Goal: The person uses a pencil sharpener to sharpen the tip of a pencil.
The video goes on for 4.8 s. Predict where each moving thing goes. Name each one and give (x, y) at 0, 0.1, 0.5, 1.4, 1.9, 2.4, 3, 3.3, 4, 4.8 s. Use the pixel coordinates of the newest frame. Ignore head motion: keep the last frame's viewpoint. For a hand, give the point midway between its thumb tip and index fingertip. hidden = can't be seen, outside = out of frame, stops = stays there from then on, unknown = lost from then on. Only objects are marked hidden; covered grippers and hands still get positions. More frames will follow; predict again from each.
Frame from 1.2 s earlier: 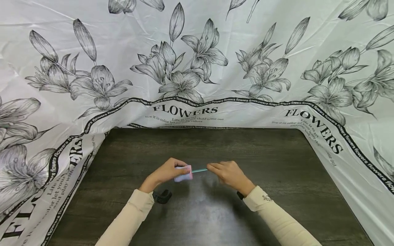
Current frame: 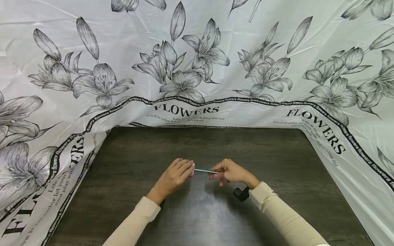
right hand: (206, 174) (206, 173) (205, 164) (206, 165) (205, 172) (207, 163) (205, 174) (207, 165) (205, 173) (204, 172)

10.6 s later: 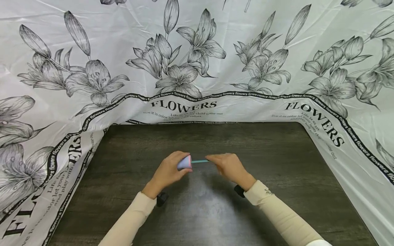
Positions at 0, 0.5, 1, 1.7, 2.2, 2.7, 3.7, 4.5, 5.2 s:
teal pencil: (204, 161) (205, 162) (203, 163) (203, 162) (203, 164) (203, 162) (206, 171) (204, 166) (203, 159)
right hand: (204, 160) (203, 167) (205, 160) (202, 165) (206, 161) (201, 166) (202, 176) (202, 168) (204, 158)

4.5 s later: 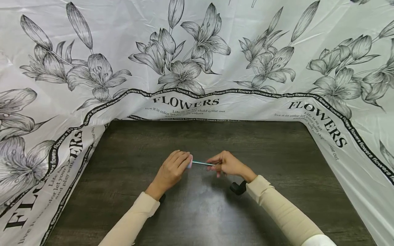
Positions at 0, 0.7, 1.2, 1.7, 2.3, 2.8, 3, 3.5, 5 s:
lavender and pink pencil sharpener: (189, 162) (186, 158) (186, 154) (193, 162) (187, 157) (189, 154) (189, 153) (186, 157) (192, 165)
teal pencil: (206, 163) (204, 157) (204, 152) (210, 162) (207, 156) (207, 155) (206, 153) (206, 156) (209, 166)
right hand: (204, 165) (206, 156) (204, 154) (207, 165) (208, 154) (206, 156) (205, 155) (207, 156) (206, 167)

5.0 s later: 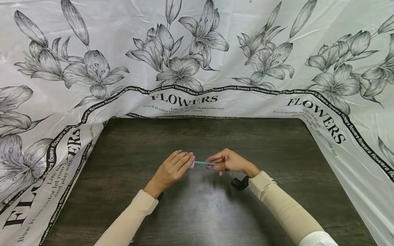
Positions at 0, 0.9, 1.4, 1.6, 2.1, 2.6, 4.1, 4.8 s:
lavender and pink pencil sharpener: (191, 163) (188, 160) (184, 156) (183, 157) (186, 160) (183, 156) (190, 158) (186, 163)
teal pencil: (207, 163) (204, 161) (203, 154) (202, 157) (203, 160) (202, 156) (207, 159) (204, 164)
right hand: (205, 164) (202, 163) (205, 153) (204, 155) (201, 162) (203, 156) (205, 160) (203, 165)

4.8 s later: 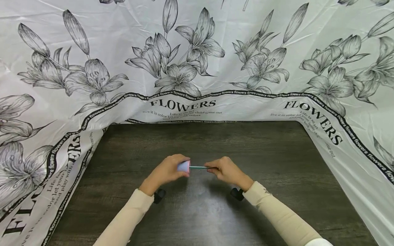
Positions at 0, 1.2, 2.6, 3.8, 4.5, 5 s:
right hand: (202, 169) (203, 166) (204, 167) (207, 168) (206, 161) (206, 171)

